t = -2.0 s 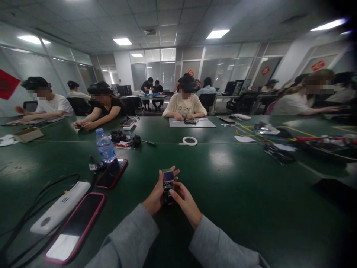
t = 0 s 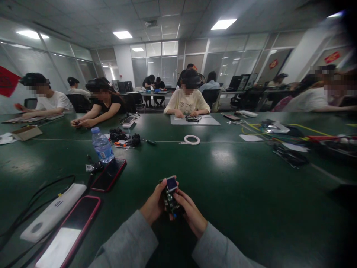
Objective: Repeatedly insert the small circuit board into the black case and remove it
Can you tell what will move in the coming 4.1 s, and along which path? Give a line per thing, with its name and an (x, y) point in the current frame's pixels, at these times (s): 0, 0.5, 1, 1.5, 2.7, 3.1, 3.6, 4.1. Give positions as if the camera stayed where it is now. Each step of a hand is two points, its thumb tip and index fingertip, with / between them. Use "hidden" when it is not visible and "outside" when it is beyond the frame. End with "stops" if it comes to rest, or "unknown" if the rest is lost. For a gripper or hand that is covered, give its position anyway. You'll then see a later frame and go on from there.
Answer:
small green circuit board with screen: (173, 197) (173, 196) (173, 195) (176, 190) (173, 188) (176, 188) (183, 189) (181, 190)
left hand: (164, 179)/(174, 178) (167, 181)/(172, 174) (166, 180)/(171, 173) (169, 179)/(173, 173) (172, 182)/(177, 177) (172, 182)/(175, 177) (168, 179)/(174, 174) (173, 186)/(172, 173)
right hand: (174, 193)/(170, 189) (176, 192)/(171, 190) (176, 193)/(170, 192) (179, 190)/(177, 187) (178, 191)/(178, 183) (180, 190)/(179, 181) (187, 188)/(180, 186) (186, 189)/(179, 188)

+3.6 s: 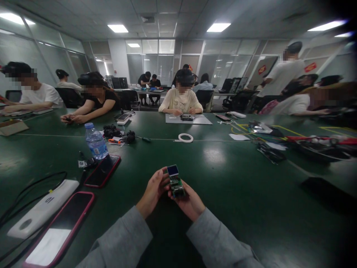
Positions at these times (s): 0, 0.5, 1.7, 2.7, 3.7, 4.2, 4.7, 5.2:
left hand: (163, 173)/(168, 169) (167, 179)/(166, 167) (167, 181)/(167, 167) (171, 181)/(168, 168) (168, 180)/(169, 168) (168, 180)/(169, 167) (168, 179)/(167, 167) (172, 181)/(168, 168)
right hand: (180, 181)/(173, 180) (179, 182)/(172, 181) (181, 181)/(176, 177) (176, 184)/(177, 173) (180, 184)/(171, 181) (180, 184)/(172, 180) (177, 184)/(176, 174) (175, 187)/(175, 173)

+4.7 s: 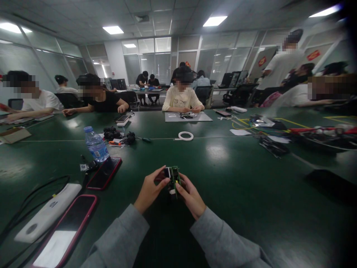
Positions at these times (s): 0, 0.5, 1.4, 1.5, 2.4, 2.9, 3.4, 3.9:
right hand: (177, 184)/(176, 173) (175, 186)/(175, 172) (175, 186)/(175, 173) (176, 184)/(176, 173) (181, 180)/(173, 179) (182, 180)/(173, 183) stops

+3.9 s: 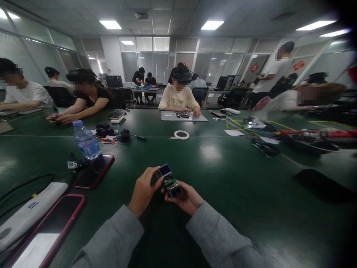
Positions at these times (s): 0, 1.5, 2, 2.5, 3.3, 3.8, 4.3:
small green circuit board with screen: (170, 181) (157, 177) (157, 176) (153, 175) (152, 176) (154, 176) (157, 180)
black plastic case: (322, 186) (322, 186) hidden hidden (192, 176) (232, 178) (297, 181)
left hand: (162, 178)/(162, 168) (152, 169)/(161, 170) (152, 168)/(160, 169) (149, 167)/(159, 168) (146, 167)/(157, 167) (148, 168)/(156, 168) (154, 171)/(155, 168)

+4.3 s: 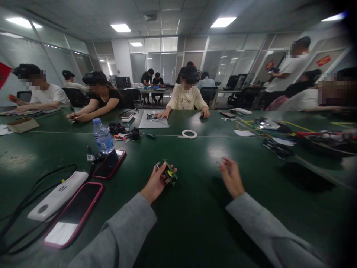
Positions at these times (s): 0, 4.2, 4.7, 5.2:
small green circuit board with screen: (168, 173) hidden (177, 167) (175, 170)
black plastic case: (306, 177) hidden (179, 167) (177, 169)
left hand: (165, 164)/(166, 163) (175, 170)/(176, 170) (174, 169)/(171, 162) (176, 171)/(170, 162)

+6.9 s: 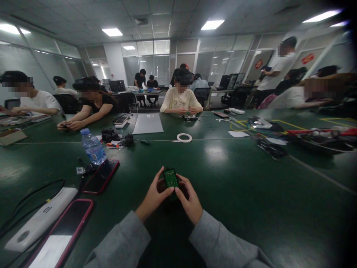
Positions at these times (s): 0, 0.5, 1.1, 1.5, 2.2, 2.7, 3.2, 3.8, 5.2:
small green circuit board with screen: (172, 182) (173, 181) (170, 179) (173, 179) hidden hidden hidden (158, 184) (154, 185)
black plastic case: (172, 185) (173, 183) (171, 182) (174, 182) (159, 187) (159, 186) (161, 190) (171, 184) (178, 183)
left hand: (173, 189)/(164, 167) (172, 187)/(166, 168) (168, 182)/(160, 168) (170, 183)/(162, 169) (150, 173)/(163, 174) (150, 174)/(165, 176) (153, 176)/(172, 182) (147, 175)/(163, 175) (147, 173)/(160, 171)
right hand: (177, 188)/(177, 176) (178, 187)/(179, 174) (169, 195)/(177, 173) (174, 192)/(178, 174) (163, 214)/(166, 195) (156, 216)/(158, 192) (158, 214)/(164, 189) (172, 196)/(178, 178) (185, 179)/(182, 177)

